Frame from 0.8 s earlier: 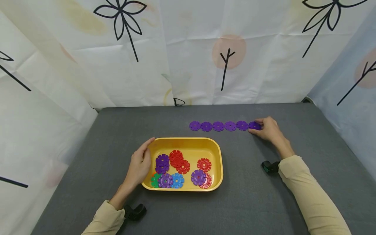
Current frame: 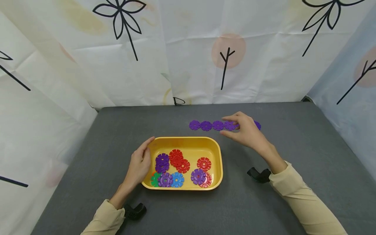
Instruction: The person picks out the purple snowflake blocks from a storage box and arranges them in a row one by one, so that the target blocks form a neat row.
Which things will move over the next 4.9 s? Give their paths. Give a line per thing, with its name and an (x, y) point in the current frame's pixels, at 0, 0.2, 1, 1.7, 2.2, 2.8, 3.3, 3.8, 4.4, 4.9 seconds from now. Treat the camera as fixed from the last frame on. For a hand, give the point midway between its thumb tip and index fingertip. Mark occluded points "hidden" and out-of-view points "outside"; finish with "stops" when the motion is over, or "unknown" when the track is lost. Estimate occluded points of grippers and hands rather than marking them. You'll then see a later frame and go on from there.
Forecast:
purple snowflake block: (198, 176) (198, 176) (198, 176) (196, 176) (195, 170) (210, 146) (247, 122) (269, 123) (267, 125) (266, 126)
right hand: (222, 128) (208, 140) (192, 181) (192, 181) (190, 173) (206, 148) (244, 122) (266, 122) (267, 125) (255, 121)

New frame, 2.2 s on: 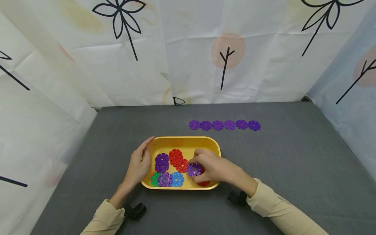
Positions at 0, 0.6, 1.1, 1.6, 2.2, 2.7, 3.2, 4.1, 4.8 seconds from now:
purple snowflake block: (194, 170) (210, 146) (247, 122) (268, 123) (267, 125) stops
right hand: (189, 173) (206, 148) (243, 122) (265, 122) (267, 124) (255, 120) (214, 131) (162, 177) (160, 182)

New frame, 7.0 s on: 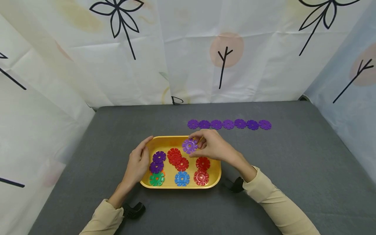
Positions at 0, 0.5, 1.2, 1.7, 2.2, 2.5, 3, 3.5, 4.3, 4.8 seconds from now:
purple snowflake block: (190, 146) (230, 127) (273, 120) (278, 123) stops
right hand: (188, 149) (230, 129) (273, 120) (281, 124) (278, 123) (269, 120) (221, 123) (180, 146) (155, 164) (155, 175)

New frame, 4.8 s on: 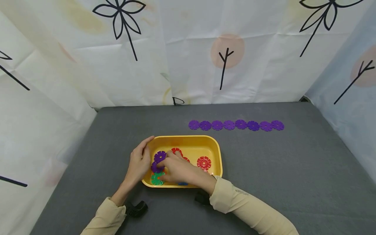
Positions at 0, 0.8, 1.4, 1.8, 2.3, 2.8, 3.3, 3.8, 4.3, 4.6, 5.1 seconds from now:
purple snowflake block: (157, 166) (165, 170) (162, 173) (161, 174) (175, 160) (205, 137) (236, 123) (271, 118) (288, 123) stops
right hand: (156, 176) (160, 174) (158, 177) (156, 177) (170, 163) (201, 138) (231, 124) (270, 117) (290, 122) (293, 123) (294, 124)

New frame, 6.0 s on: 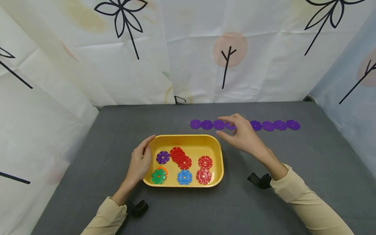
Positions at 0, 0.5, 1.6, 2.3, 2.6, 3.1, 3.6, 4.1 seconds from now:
purple snowflake block: (163, 157) (163, 157) (163, 159) (164, 159) (164, 160) (173, 154) (215, 128) (274, 113)
right hand: (217, 127) (165, 157) (161, 160) (159, 162) (160, 164) (169, 156) (213, 130) (273, 111)

